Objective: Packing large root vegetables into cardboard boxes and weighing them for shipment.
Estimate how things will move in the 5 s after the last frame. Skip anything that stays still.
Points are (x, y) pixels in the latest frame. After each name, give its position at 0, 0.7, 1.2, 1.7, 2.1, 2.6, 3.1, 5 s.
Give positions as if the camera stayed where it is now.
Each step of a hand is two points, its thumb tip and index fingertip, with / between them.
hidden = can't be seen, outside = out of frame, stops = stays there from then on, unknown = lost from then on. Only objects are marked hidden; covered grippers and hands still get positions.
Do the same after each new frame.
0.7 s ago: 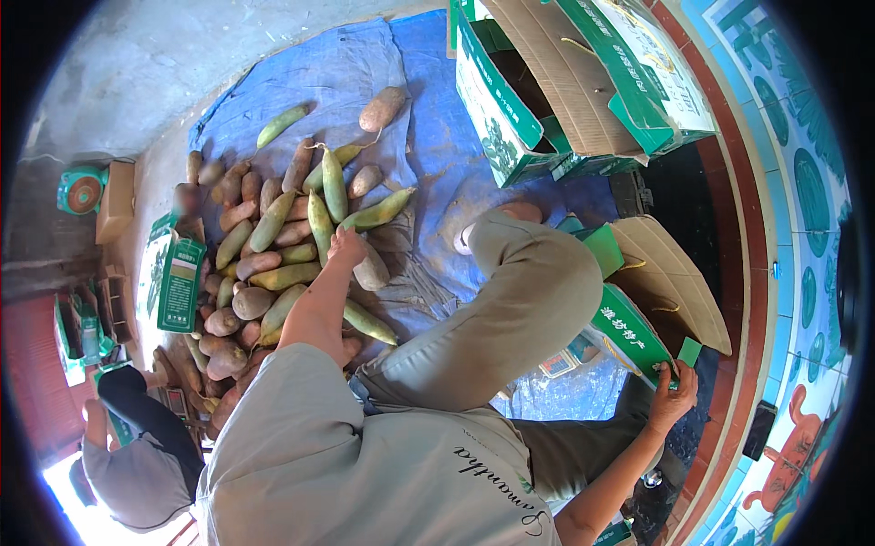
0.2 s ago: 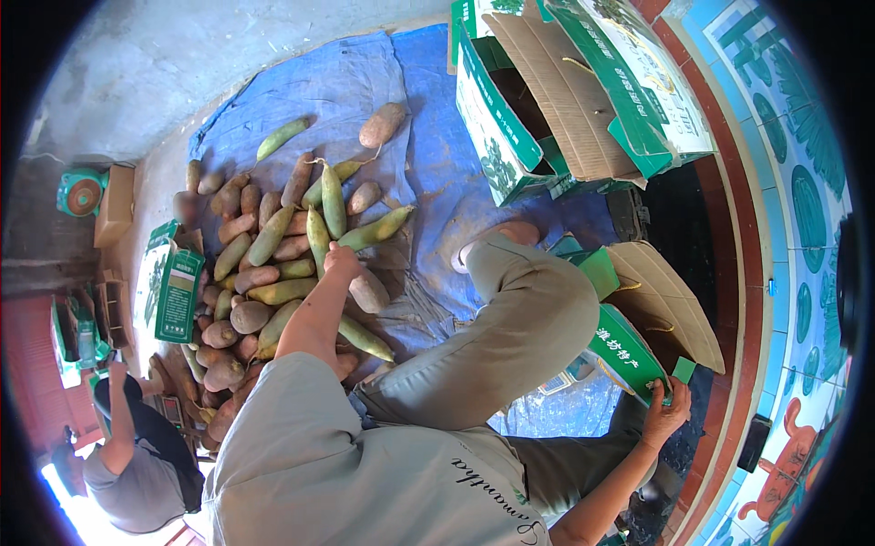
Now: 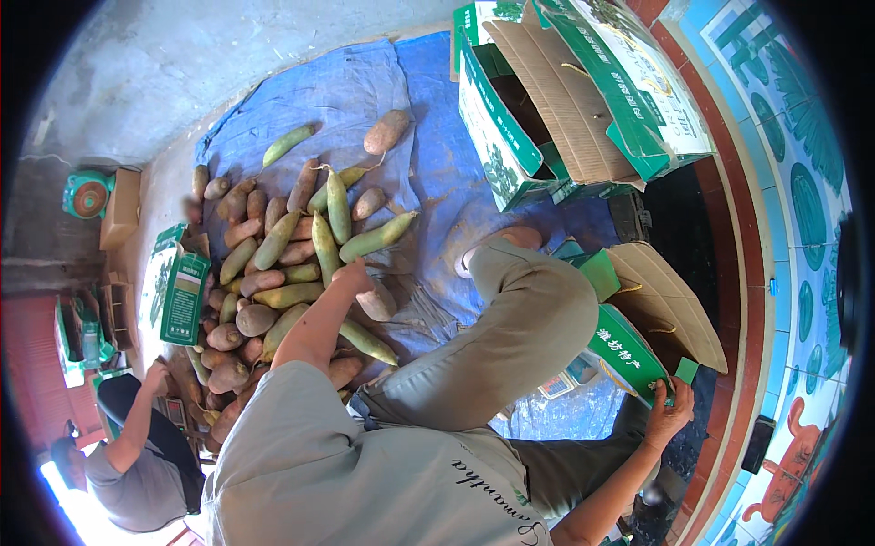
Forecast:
large brown sweet potato: (376, 300) (388, 305) (455, 212) (656, 307) (623, 319) (639, 317) hidden (613, 314)
left hand: (375, 286)/(361, 261) (394, 317)/(377, 302) (433, 223)/(426, 213) (638, 317)/(635, 261) (617, 336)/(627, 298) (626, 319)/(621, 306) (616, 353)/(603, 324) (489, 205)/(489, 195)
right hand: (665, 382)/(674, 381) (659, 384)/(669, 382) (651, 390)/(665, 386) (649, 390)/(662, 387) (652, 389)/(661, 388) (658, 386)/(666, 386) stops

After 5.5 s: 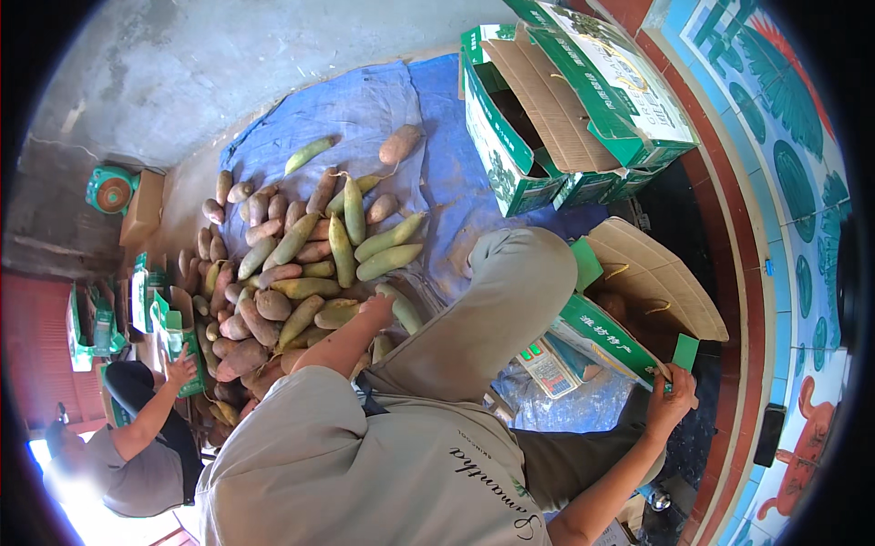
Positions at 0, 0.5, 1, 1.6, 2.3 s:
long green radish: (401, 308) (401, 307) (400, 308) (421, 275) (507, 168)
left hand: (392, 318)/(397, 300) (411, 339)/(423, 326) (417, 335)/(419, 332) (421, 304)/(427, 282) (453, 180)/(437, 145)

